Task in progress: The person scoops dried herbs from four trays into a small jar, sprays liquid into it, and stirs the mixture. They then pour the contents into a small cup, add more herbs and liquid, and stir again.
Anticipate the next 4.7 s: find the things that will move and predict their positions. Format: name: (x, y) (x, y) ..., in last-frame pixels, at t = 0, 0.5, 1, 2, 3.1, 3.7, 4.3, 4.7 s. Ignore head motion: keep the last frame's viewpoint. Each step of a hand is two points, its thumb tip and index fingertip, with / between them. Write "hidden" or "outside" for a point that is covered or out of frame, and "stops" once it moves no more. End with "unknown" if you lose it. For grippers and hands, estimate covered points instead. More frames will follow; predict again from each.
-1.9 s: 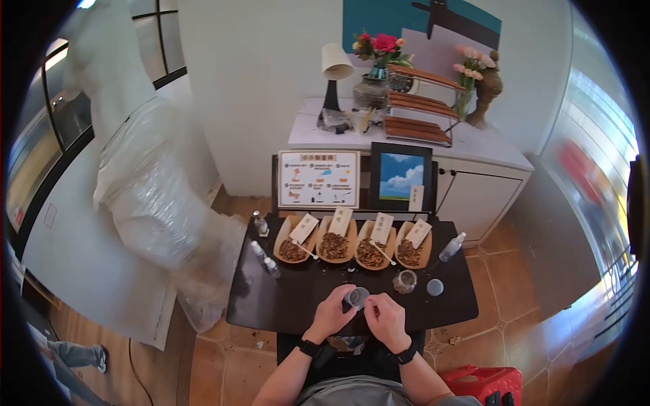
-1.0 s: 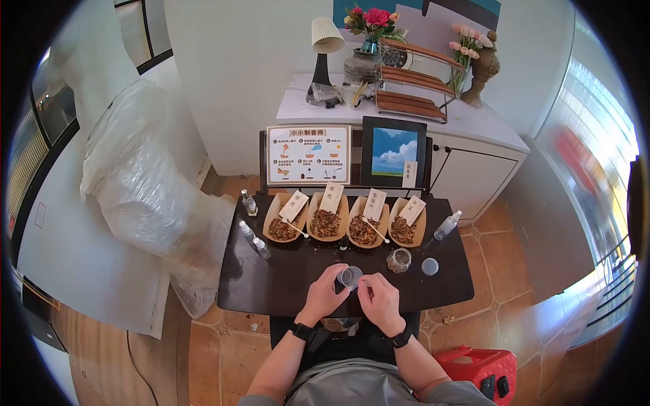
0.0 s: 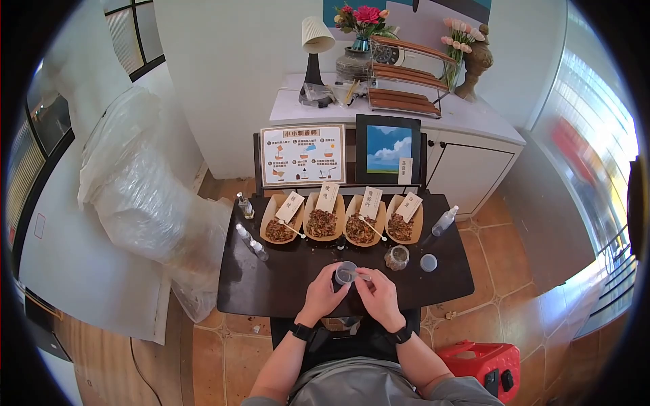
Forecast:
small clear spray bottle: (260, 253) (260, 253) (260, 253) (294, 272) (324, 280) stops
white spray cap with dip tube: (254, 245) (254, 245) (254, 245) (295, 263) (308, 268) (309, 297) (317, 290) (316, 287)
left hand: (348, 286)/(341, 264) (348, 286)/(336, 259) (291, 282)/(283, 270) (301, 268)/(295, 262) (314, 269)/(314, 259) (305, 284)/(314, 289) (315, 280)/(325, 285) (317, 281)/(327, 269)
right hand: (358, 281)/(359, 270) (359, 293)/(363, 273) (368, 293)/(369, 283) (367, 293)/(366, 287) (367, 294)/(366, 287) (367, 293)/(366, 287) (356, 288)/(356, 276) (361, 272)/(358, 266)

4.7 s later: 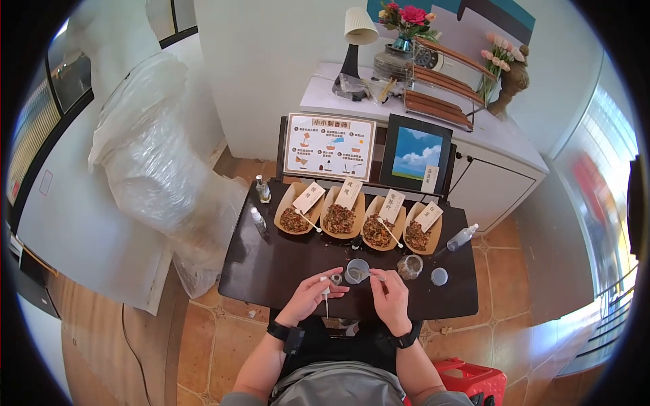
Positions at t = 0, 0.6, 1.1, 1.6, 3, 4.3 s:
clear plastic pipette: (370, 274) (359, 288) (348, 290) (345, 287) (375, 275) (352, 288)
left hand: (328, 279)/(339, 267) (329, 282)/(341, 271) (330, 280)/(342, 268) (330, 282)/(342, 269) (329, 282)/(341, 269) (329, 284)/(338, 285)
right hand: (375, 277)/(373, 271) (364, 289)/(361, 283) (358, 288)/(353, 282) (355, 289)/(350, 284) (377, 278)/(378, 272) (354, 296)/(354, 289)

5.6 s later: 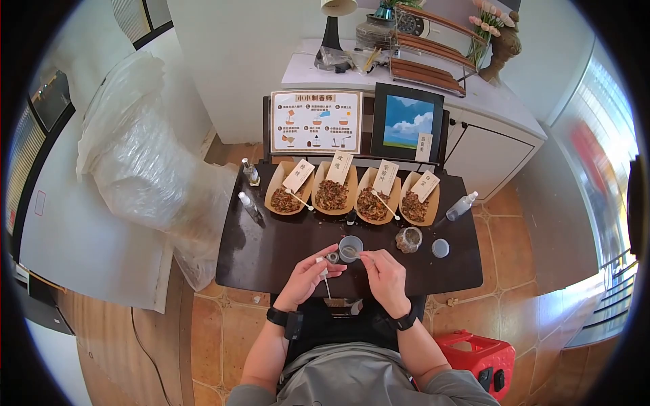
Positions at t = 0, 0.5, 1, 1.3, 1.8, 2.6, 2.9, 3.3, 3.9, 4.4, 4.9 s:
clear plastic pipette: (361, 256) (368, 261) (351, 265) (357, 263) (368, 257) stops
small clear spray bottle: (333, 258) (333, 257) (333, 259) (333, 258) (331, 257) (336, 257) (336, 257) (330, 258) (279, 233) (257, 218) (259, 218)
white spray cap with dip tube: (322, 266) (322, 266) (322, 266) (323, 266) (321, 265) (306, 244) (319, 240) (332, 251) (281, 224) (257, 208) (259, 208)
left hand: (324, 259)/(335, 245) (324, 261)/(337, 255) (324, 262)/(334, 267) (324, 261)/(335, 264) (321, 260)/(330, 264) (299, 240)/(305, 236) (319, 241)/(319, 234) (337, 254)/(335, 247) (286, 224)/(284, 219) (262, 208)/(259, 204) (266, 208)/(261, 204)
right hand: (364, 258)/(364, 254) (372, 262)/(372, 256) (354, 271)/(352, 264) (362, 266)/(361, 261) (362, 260)/(369, 241) (375, 273)/(379, 254) (375, 275)/(378, 254) stops

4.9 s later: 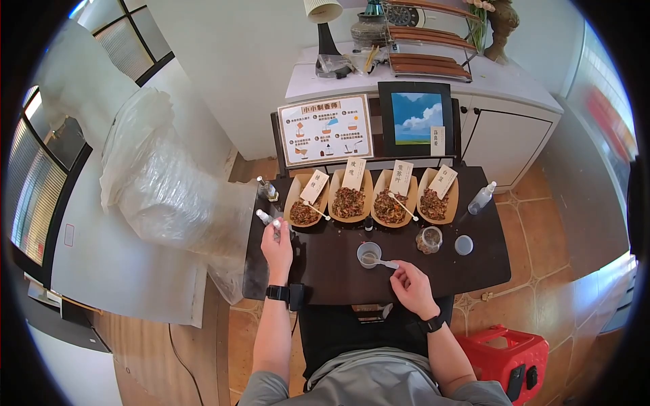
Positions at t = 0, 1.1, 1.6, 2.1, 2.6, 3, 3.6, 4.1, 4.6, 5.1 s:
small clear spray bottle: (269, 221) (268, 222) (254, 244) (319, 274) (335, 267) (340, 265) stops
white spray cap with dip tube: (261, 214) (261, 214) (247, 235) (319, 268) (337, 260) (342, 257) (343, 253) (342, 255) (297, 253) (328, 260)
left hand: (284, 223)/(280, 219) (269, 225)/(254, 215) (258, 240)/(252, 233) (327, 272)/(322, 261) (346, 263)/(344, 250) (352, 260)/(346, 258) (348, 261)/(344, 252) (346, 259)/(343, 249) (297, 253)/(302, 247) (325, 260)/(332, 260)

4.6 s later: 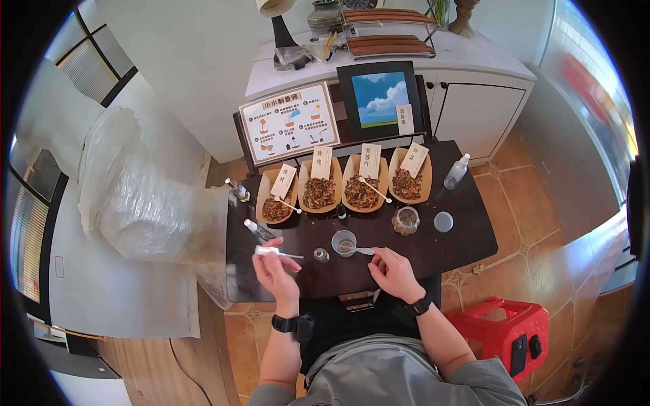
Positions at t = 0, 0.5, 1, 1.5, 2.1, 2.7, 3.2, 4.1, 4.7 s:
clear plastic pipette: (362, 250) (363, 250) (360, 250) (355, 245) (352, 238) stops
white spray cap with dip tube: (268, 251) (304, 254) stops
left hand: (269, 251)/(275, 244) (301, 254)/(308, 253) (307, 255)/(313, 252) stops
right hand: (372, 266)/(370, 252) (372, 264)/(372, 244) (359, 255)/(358, 244) (354, 244)/(355, 240) (348, 240)/(351, 236) (346, 236)/(350, 233) (348, 234)/(351, 230) stops

